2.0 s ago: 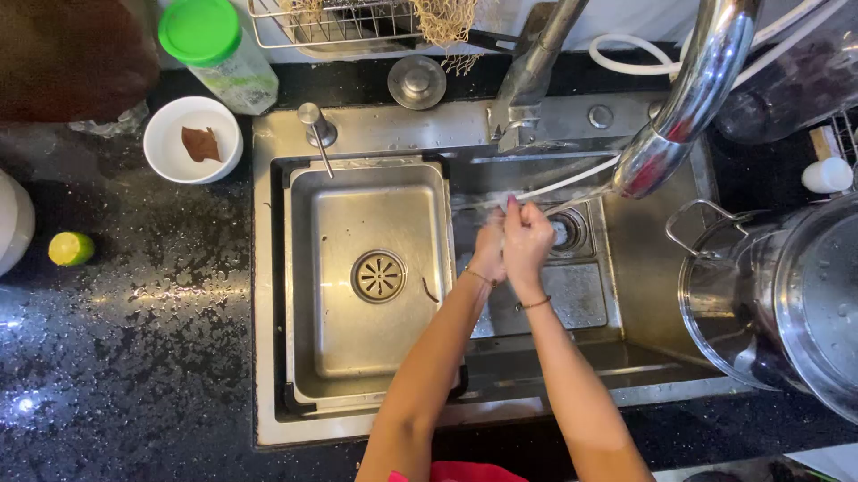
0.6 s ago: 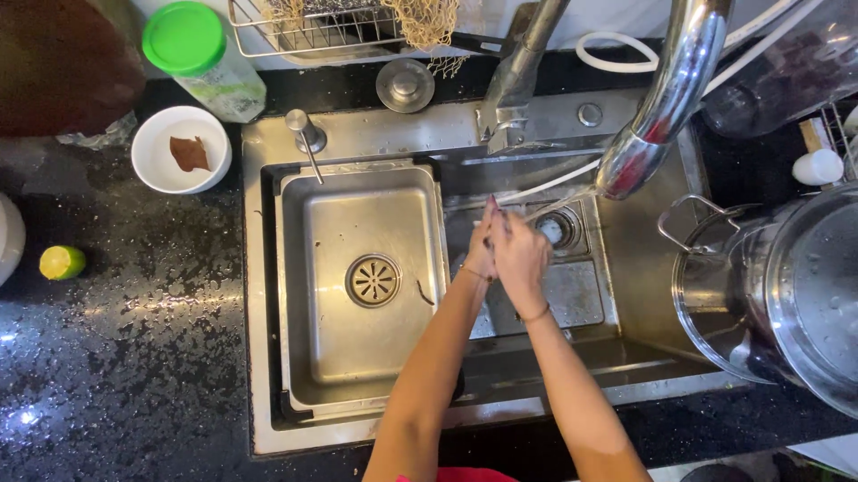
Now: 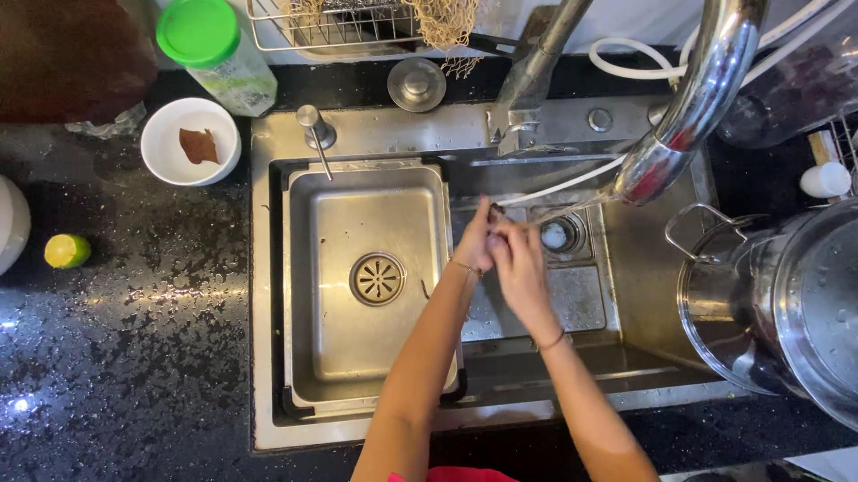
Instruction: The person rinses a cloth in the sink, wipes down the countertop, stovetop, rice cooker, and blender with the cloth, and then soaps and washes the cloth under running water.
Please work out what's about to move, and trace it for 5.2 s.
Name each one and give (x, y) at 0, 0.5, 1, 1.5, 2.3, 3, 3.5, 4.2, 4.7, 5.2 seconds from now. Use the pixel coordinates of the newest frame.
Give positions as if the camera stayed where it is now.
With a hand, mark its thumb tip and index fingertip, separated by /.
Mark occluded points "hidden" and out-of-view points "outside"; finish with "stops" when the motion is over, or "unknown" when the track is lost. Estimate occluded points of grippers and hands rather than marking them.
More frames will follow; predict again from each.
brown and beige striped cloth: (497, 228) (505, 232) (511, 235) (503, 233) (513, 231) (512, 230) (510, 229) (517, 228) (510, 258) (508, 243)
left hand: (488, 195)/(505, 214) (502, 205)/(512, 214) (500, 207)/(511, 206) (494, 198)/(514, 208) (494, 200)/(506, 210) (492, 195)/(515, 207) (480, 196)/(509, 209) (513, 220)/(519, 189) (517, 230)/(516, 228) (515, 232)/(515, 226)
right hand: (495, 240)/(498, 229) (509, 193)/(508, 213) (540, 202)/(511, 212) (485, 252)/(509, 236) (525, 200)/(517, 202) (503, 200)/(503, 211) (532, 191)/(526, 220) (526, 242)/(528, 222) (549, 174)/(576, 137) (562, 144)/(555, 136)

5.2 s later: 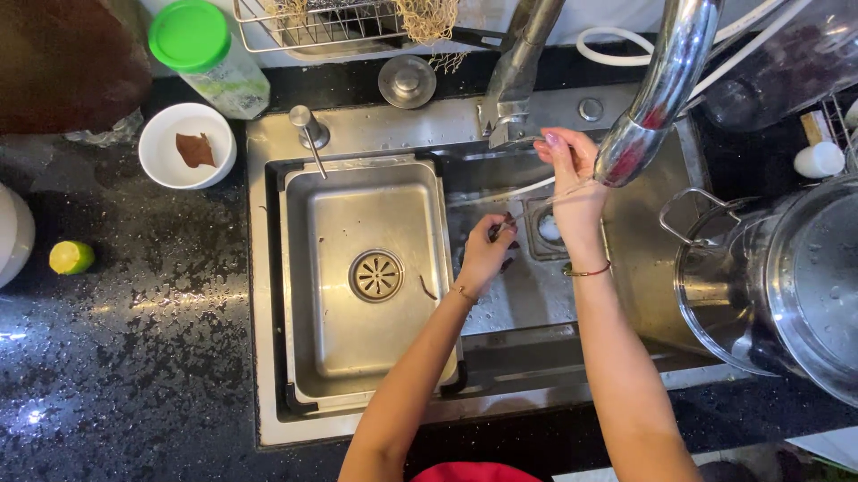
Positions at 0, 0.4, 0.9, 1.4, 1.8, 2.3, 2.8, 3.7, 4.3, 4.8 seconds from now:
brown and beige striped cloth: (505, 241) (503, 242) (500, 269) (498, 264) (489, 230) (504, 262) (496, 263) (501, 264) (495, 256) (502, 264)
left hand: (513, 230)/(512, 224) (511, 236)/(509, 229) (508, 257)/(507, 252) (481, 228)/(506, 240) (493, 236)/(510, 242) (487, 242)/(504, 244) (486, 234)/(504, 244) (479, 242)/(510, 244) (490, 244)/(508, 249) (488, 236)/(498, 254)
right hand: (554, 140)/(547, 133) (545, 163)/(566, 135) (510, 252)/(496, 252) (484, 273)/(496, 280) (493, 237)/(497, 255) (507, 227)/(516, 236) (483, 280)/(498, 279) (523, 223)/(517, 229) (489, 263)/(498, 275) (513, 225)/(516, 249)

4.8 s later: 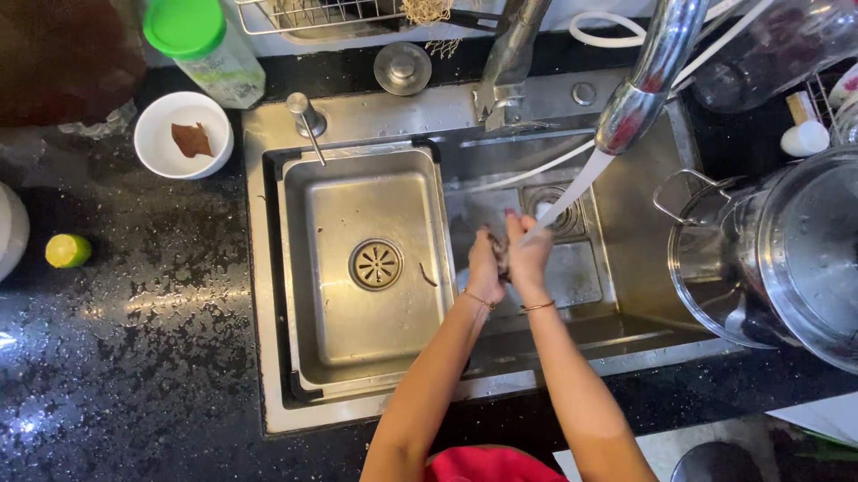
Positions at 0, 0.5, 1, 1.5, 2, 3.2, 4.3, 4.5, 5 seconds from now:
brown and beige striped cloth: (500, 253) (496, 249) (498, 259) (484, 256) (475, 236) (493, 240) (512, 248) (504, 253) (486, 265)
left hand: (484, 226)/(495, 244) (480, 229)/(506, 234) (488, 241)/(501, 248) (465, 240)/(484, 249) (474, 240)/(492, 240) (470, 237)/(484, 240) (471, 237)/(487, 244) stops
right hand: (510, 213)/(513, 237) (476, 262)/(498, 278) (503, 215)/(505, 224) (490, 252)/(497, 239) (480, 243)/(482, 243) (472, 250)/(488, 263) (467, 280)/(482, 289) (481, 246)/(482, 258) (490, 235)/(498, 235)

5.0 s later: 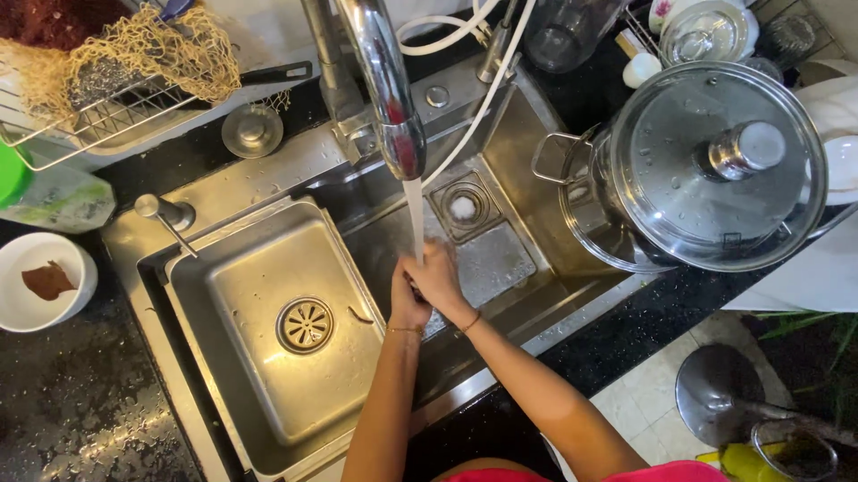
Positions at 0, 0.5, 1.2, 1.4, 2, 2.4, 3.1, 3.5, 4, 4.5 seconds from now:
brown and beige striped cloth: (417, 284) (413, 275) (408, 263) (411, 265) (423, 264) (431, 263) (419, 269) (387, 268) (418, 257) (430, 254)
left hand: (403, 259)/(414, 262) (409, 254)/(426, 251) (388, 257)/(397, 243) (386, 249)/(404, 244) (413, 244)/(429, 244) (410, 249)/(429, 245) (411, 264)/(420, 270) (399, 269)/(403, 268) (403, 262)/(403, 257) (415, 260)/(410, 248)
right hand: (405, 257)/(413, 254) (393, 273)/(406, 284) (412, 249)/(418, 231) (416, 288)/(421, 275) (396, 243)/(414, 254) (421, 221)/(429, 242) (437, 206)/(414, 224) (399, 241)/(391, 247) (416, 235)/(413, 236) (431, 236)/(439, 238)

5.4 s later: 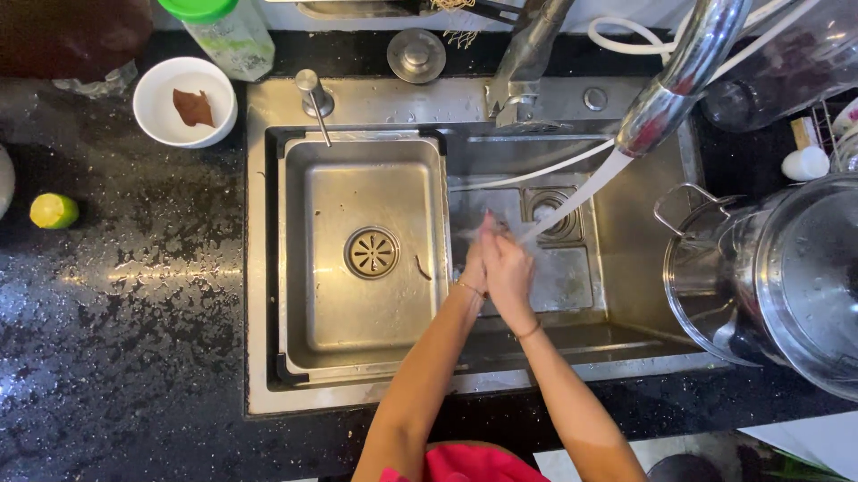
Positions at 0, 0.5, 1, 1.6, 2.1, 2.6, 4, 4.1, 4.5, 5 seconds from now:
brown and beige striped cloth: (523, 246) (520, 249) (508, 270) (509, 260) (517, 258) (519, 277) (518, 241) (518, 241) (530, 247) (577, 275)
thin metal faucet lever: (538, 123) (538, 123) (538, 123) (538, 123) (538, 123) (538, 123) (540, 123) (540, 124) (540, 114) (542, 94)
left hand: (485, 219)/(502, 240) (505, 222)/(520, 230) (500, 224)/(530, 245) (499, 233)/(520, 239) (488, 211)/(484, 219) (548, 276)/(539, 272) (529, 225)/(543, 239) (528, 221)/(542, 238) (540, 232)/(550, 245) (567, 260)/(604, 275)
right hand: (486, 233)/(488, 248) (538, 221)/(520, 230) (490, 274)/(505, 279) (516, 211)/(514, 230) (535, 231)/(515, 234) (508, 222)/(499, 234) (566, 133)/(557, 128) (569, 131)/(559, 130) (588, 121)/(570, 115) (639, 246)/(585, 228)

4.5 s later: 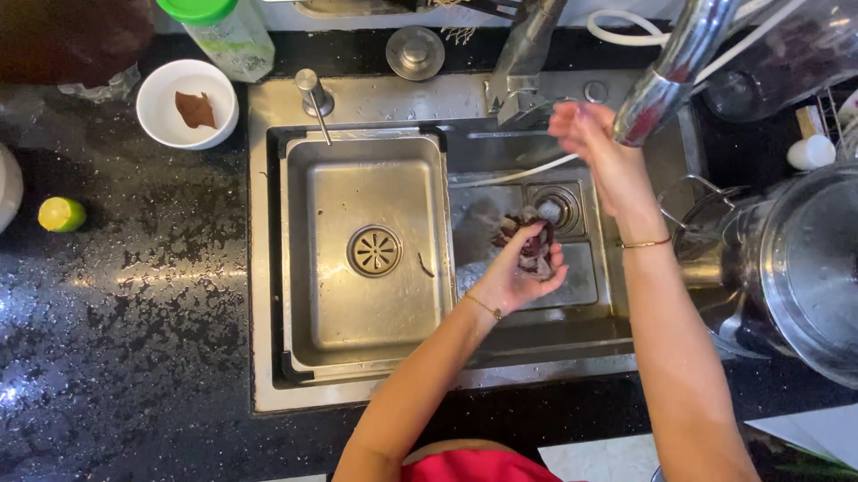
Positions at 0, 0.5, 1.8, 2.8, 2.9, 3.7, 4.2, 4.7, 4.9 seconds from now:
brown and beige striped cloth: (528, 242) (574, 270) (531, 275) (321, 370) (283, 387) (76, 419) outside outside outside
thin metal faucet lever: (538, 110) (540, 89) (540, 89) (540, 89) (540, 89) hidden hidden hidden hidden
left hand: (538, 228)/(548, 241) (564, 255)/(600, 270) (522, 271)/(517, 264) (269, 344)/(289, 330) (228, 371)/(240, 347) (82, 459)/(49, 438) outside outside outside
right hand: (585, 116)/(567, 110) (636, 241)/(581, 222) (557, 224)/(543, 246) (401, 383)/(398, 345) (360, 409)/(353, 373) (107, 474)/(70, 447) outside outside outside

